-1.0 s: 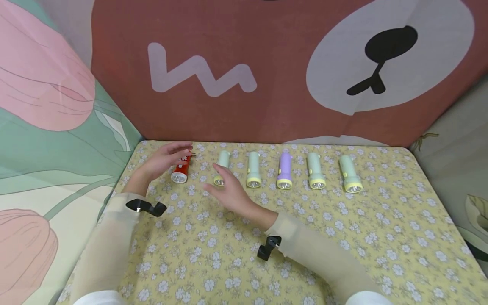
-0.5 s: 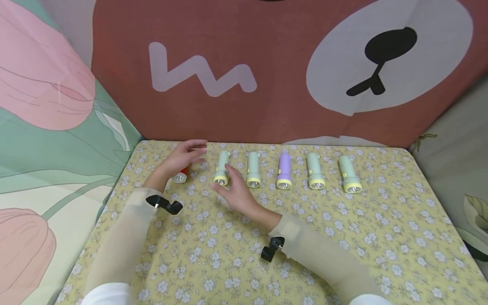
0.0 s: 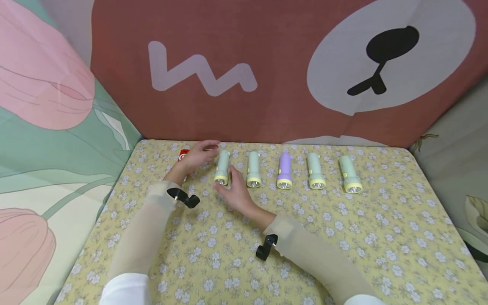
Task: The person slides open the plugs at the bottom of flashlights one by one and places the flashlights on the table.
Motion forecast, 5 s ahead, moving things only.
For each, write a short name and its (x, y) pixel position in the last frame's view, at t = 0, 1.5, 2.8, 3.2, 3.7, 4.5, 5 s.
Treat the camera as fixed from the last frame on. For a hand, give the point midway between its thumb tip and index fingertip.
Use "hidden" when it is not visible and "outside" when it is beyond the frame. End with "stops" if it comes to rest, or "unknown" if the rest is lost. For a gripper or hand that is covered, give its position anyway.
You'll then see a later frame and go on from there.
right hand: (223, 173) (223, 171) (223, 170) (223, 169) (223, 169) (227, 168) (233, 163)

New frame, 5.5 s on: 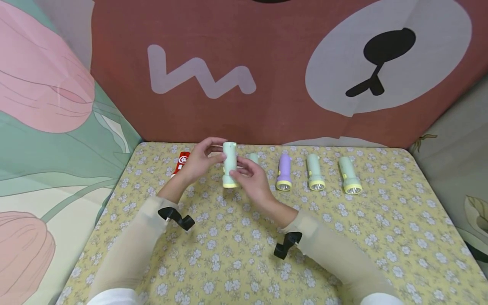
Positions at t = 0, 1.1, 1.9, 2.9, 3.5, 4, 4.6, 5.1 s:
pale green flashlight with yellow rim: (230, 164) (236, 171) (237, 174) (237, 178) stops
left hand: (229, 149) (234, 160) (233, 158) (237, 163) (237, 164) stops
right hand: (234, 165) (237, 170) (240, 174) (241, 179) (240, 180) stops

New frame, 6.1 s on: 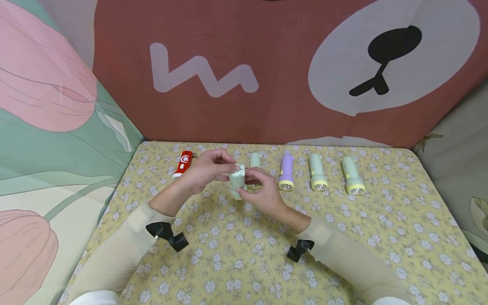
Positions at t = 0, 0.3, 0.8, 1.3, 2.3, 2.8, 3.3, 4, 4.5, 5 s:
left hand: (238, 167) (238, 168) (240, 169) (239, 169) (240, 169) (240, 168) (239, 168) (239, 165) (236, 160) (232, 155)

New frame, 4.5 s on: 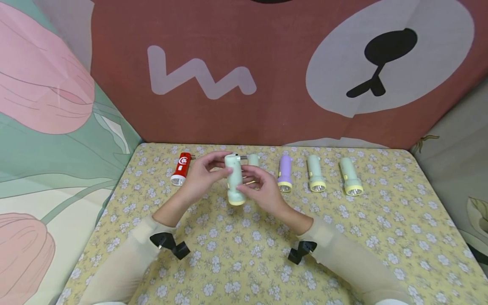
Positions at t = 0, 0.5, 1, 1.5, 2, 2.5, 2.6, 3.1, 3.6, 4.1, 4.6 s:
pale green flashlight with yellow rim: (235, 179) (233, 176) (232, 175) (233, 172) (233, 171) (230, 170) (229, 170) (222, 165) (214, 164) (208, 165) (205, 164)
left hand: (234, 162) (230, 156) (231, 156) (229, 156) (229, 157) (226, 156) (226, 156) (219, 152) (212, 150) (206, 152) (203, 152)
right hand: (240, 178) (240, 182) (239, 183) (240, 180) (239, 179) (236, 178) (236, 177) (229, 172) (220, 168) (212, 168) (208, 167)

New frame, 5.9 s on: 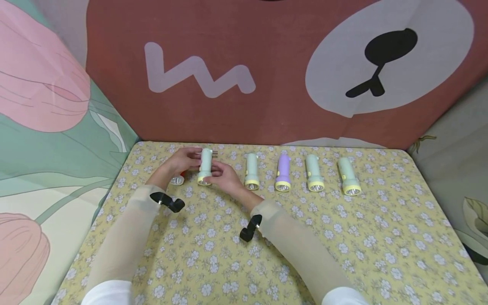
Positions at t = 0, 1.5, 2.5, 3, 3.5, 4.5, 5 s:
right hand: (208, 169) (207, 170) (209, 171) (210, 171) (211, 171) (211, 171) (217, 180)

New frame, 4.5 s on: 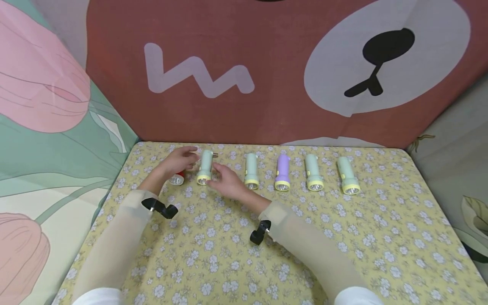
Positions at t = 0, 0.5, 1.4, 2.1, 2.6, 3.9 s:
left hand: (200, 153) (203, 156) (229, 166) (246, 164) (247, 160) (249, 158)
right hand: (210, 171) (216, 180) (244, 190) (254, 184) (252, 180) (253, 175)

